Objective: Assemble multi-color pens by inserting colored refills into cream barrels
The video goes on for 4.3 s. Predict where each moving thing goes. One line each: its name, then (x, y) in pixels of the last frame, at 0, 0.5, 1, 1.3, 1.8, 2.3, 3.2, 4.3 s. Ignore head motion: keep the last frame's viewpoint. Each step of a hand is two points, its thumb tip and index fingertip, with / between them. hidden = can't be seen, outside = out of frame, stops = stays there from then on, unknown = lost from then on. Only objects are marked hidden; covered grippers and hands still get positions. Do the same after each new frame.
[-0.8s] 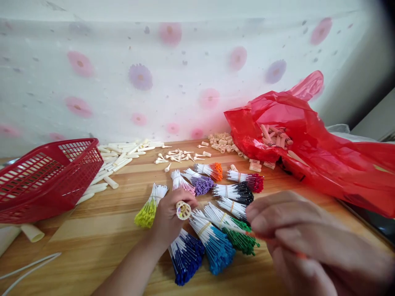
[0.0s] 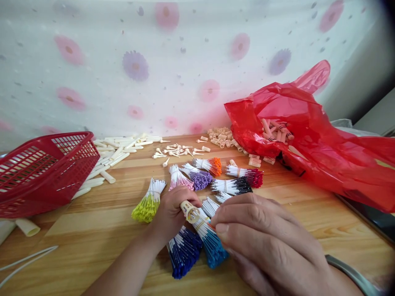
cream pen barrel: (189, 211) (190, 213) (193, 199) (192, 194) (190, 192) (187, 183) (194, 191) (181, 200)
orange pen refill: (209, 224) (205, 219) (197, 200) hidden hidden hidden hidden hidden
left hand: (199, 201)/(199, 210) (199, 203)/(199, 211) (196, 204)/(197, 194) (196, 199)/(193, 187) (194, 199)/(190, 186) (193, 190)/(191, 194) (199, 201)/(196, 205) (192, 197)/(194, 197)
right hand: (226, 244)/(209, 252) (218, 233)/(200, 233) (210, 200)/(207, 205) (210, 194)/(204, 199) (206, 193)/(203, 201) (183, 261)/(192, 257) (224, 239)/(226, 251) (251, 238)/(257, 241)

